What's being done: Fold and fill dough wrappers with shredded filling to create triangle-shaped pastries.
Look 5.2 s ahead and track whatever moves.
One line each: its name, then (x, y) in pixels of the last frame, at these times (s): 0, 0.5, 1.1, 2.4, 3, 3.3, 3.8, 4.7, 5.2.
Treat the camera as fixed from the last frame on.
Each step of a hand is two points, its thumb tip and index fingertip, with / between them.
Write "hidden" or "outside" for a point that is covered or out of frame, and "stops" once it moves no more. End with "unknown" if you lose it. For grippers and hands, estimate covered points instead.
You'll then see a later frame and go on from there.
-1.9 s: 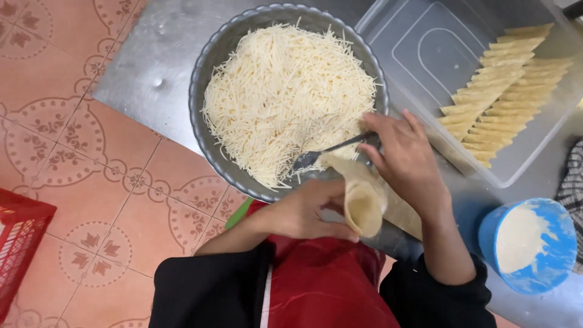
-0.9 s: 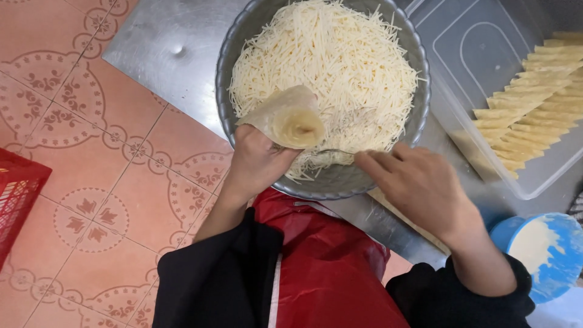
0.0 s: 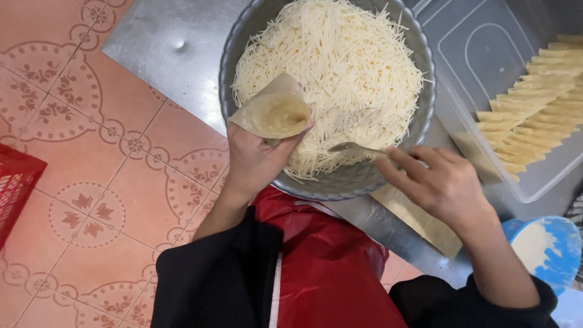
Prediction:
metal spoon: (366, 149) (385, 152) (364, 167) (413, 146) (384, 138) (405, 132) (361, 158) (412, 150) (412, 150)
dough wrapper: (278, 111) (281, 111) (284, 113) (310, 122) (320, 131) (314, 131) (318, 130) (364, 156) (373, 164)
left hand: (311, 125)/(298, 108) (314, 125)/(303, 109) (309, 128)/(302, 111) (317, 143)/(307, 126) (326, 156)/(318, 119) (324, 151)/(320, 120) (310, 146)/(312, 124) (339, 190)/(325, 149) (369, 205)/(376, 184)
right hand: (407, 178)/(381, 158) (439, 184)/(412, 154) (393, 180)/(376, 168) (452, 158)/(458, 151) (426, 158)/(426, 160) (437, 152)/(455, 147) (365, 166)/(367, 147) (378, 185)/(375, 157) (384, 195)/(372, 171)

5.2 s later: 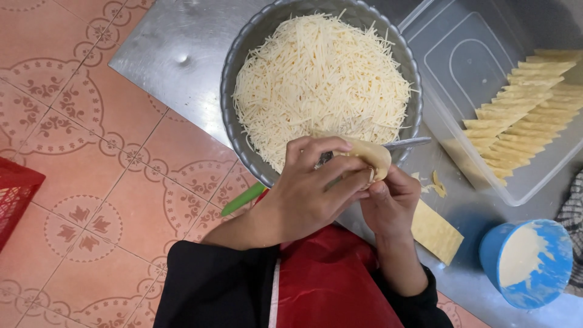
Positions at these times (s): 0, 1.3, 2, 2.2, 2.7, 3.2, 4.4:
dough wrapper: (369, 157) (377, 158) (370, 163) (366, 161) (377, 164) (357, 160) (388, 202)
left hand: (366, 194)/(373, 172) (361, 188)/(350, 172) (353, 195)/(373, 189) (358, 195)/(378, 185) (363, 179)/(372, 165) (371, 188)/(372, 161) (366, 216)/(381, 211)
right hand: (380, 187)/(368, 165) (397, 173)/(388, 149) (386, 170)/(383, 151) (393, 167)/(388, 147) (393, 195)/(394, 144) (358, 190)/(397, 150) (394, 177)/(408, 155)

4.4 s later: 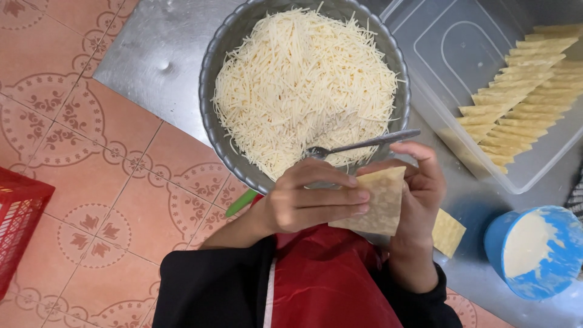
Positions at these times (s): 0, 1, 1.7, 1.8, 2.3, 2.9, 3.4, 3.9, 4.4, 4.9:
dough wrapper: (376, 199) (377, 179) (410, 241) (410, 231) (423, 219) (442, 231) (436, 213) (451, 257) (432, 232) (422, 239)
left hand: (353, 215)/(366, 209) (352, 194)/(357, 174) (400, 252)/(410, 227) (413, 249)/(415, 219) (434, 239)/(452, 212) (448, 251)/(456, 219) (444, 229)/(447, 199) (440, 273)/(470, 248) (431, 239)/(435, 220) (408, 247)/(413, 228)
right hand: (383, 171)/(396, 147) (366, 193)/(409, 165) (485, 238)/(517, 226) (559, 251)/(581, 243) outside/(554, 280) (502, 284)/(453, 239) (442, 258)/(448, 243) (455, 250)/(483, 245) (428, 247)/(455, 234) (419, 249)/(445, 237)

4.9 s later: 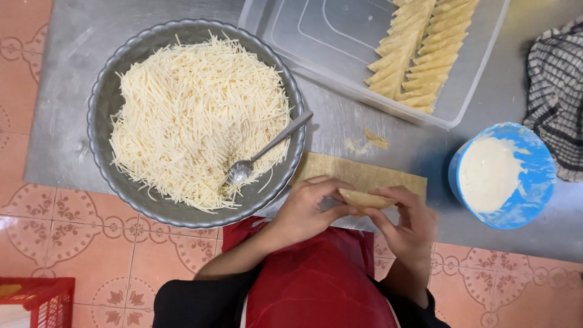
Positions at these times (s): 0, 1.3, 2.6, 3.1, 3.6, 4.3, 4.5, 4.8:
dough wrapper: (366, 199) (371, 162) (377, 151) (376, 151) (375, 152) (437, 150) (458, 152) (469, 174)
left hand: (354, 212)/(353, 191) (353, 148)/(364, 139) (409, 28)/(446, 1) (412, 38)/(430, 35) (391, 62)/(426, 42) (434, 149)/(438, 139) (407, 84)/(416, 86) (389, 89)/(396, 97)
right hand: (370, 209)/(389, 188) (376, 173)/(384, 159) (379, 163)/(388, 152) (379, 163)/(388, 152) (378, 164)/(387, 154) (417, 176)/(443, 157) (446, 170)/(488, 161) (475, 195)/(517, 189)

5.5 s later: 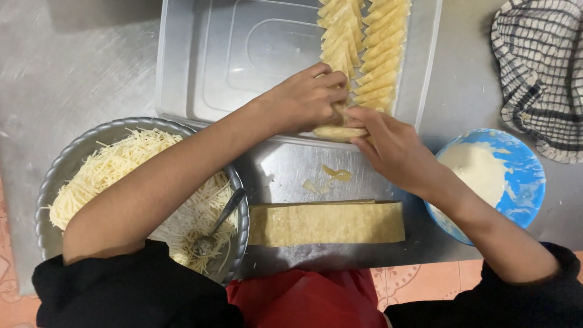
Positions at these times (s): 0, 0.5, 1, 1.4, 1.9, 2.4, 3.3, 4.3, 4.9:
dough wrapper: (339, 133) (327, 133) (316, 133) stops
dough wrapper: (325, 224) (325, 224) (325, 224) (325, 224) (325, 224) (345, 222) (323, 245) (330, 282) (323, 304)
left hand: (327, 119)/(333, 124) (312, 117)/(344, 92) (312, 122)/(317, 96) (307, 116)/(305, 115) outside (332, 243)/(331, 226) (294, 272)/(287, 249) (286, 306)/(286, 303) (285, 316)/(299, 311)
right hand: (351, 139)/(352, 112) (338, 135)/(332, 99) (349, 137)/(350, 99) (381, 150)/(383, 120) (373, 224)/(380, 205) (383, 218)/(389, 208) (338, 234)/(360, 209) (333, 267)/(350, 223) (338, 284)/(371, 282)

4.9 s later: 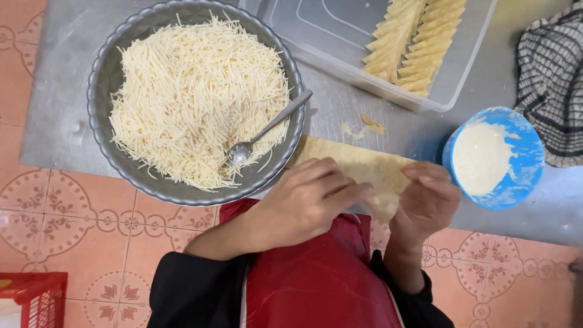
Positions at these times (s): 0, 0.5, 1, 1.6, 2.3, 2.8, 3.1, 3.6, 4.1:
metal spoon: (270, 126) (270, 126) (259, 112) (236, 107) (276, 112) (270, 126) (274, 118) (280, 88) (270, 91)
dough wrapper: (383, 190) (338, 223) (210, 122) (168, 107) (168, 107) (176, 107) (185, 111) (219, 105) (211, 115)
left hand: (340, 201)/(371, 182) (327, 229)/(346, 200) (230, 152)/(222, 124) (195, 125)/(175, 105) (196, 124)/(175, 104) (200, 127)/(181, 107) (206, 129)/(188, 111) (230, 128)/(220, 114) (232, 134)/(210, 101)
right hand: (383, 191)/(426, 180) (365, 237)/(347, 206) (264, 107)/(248, 88) (274, 115)/(236, 103) (305, 116)/(285, 108) (269, 125)/(258, 120) (276, 116)/(267, 106) (291, 89)/(289, 79) (287, 104)/(288, 110)

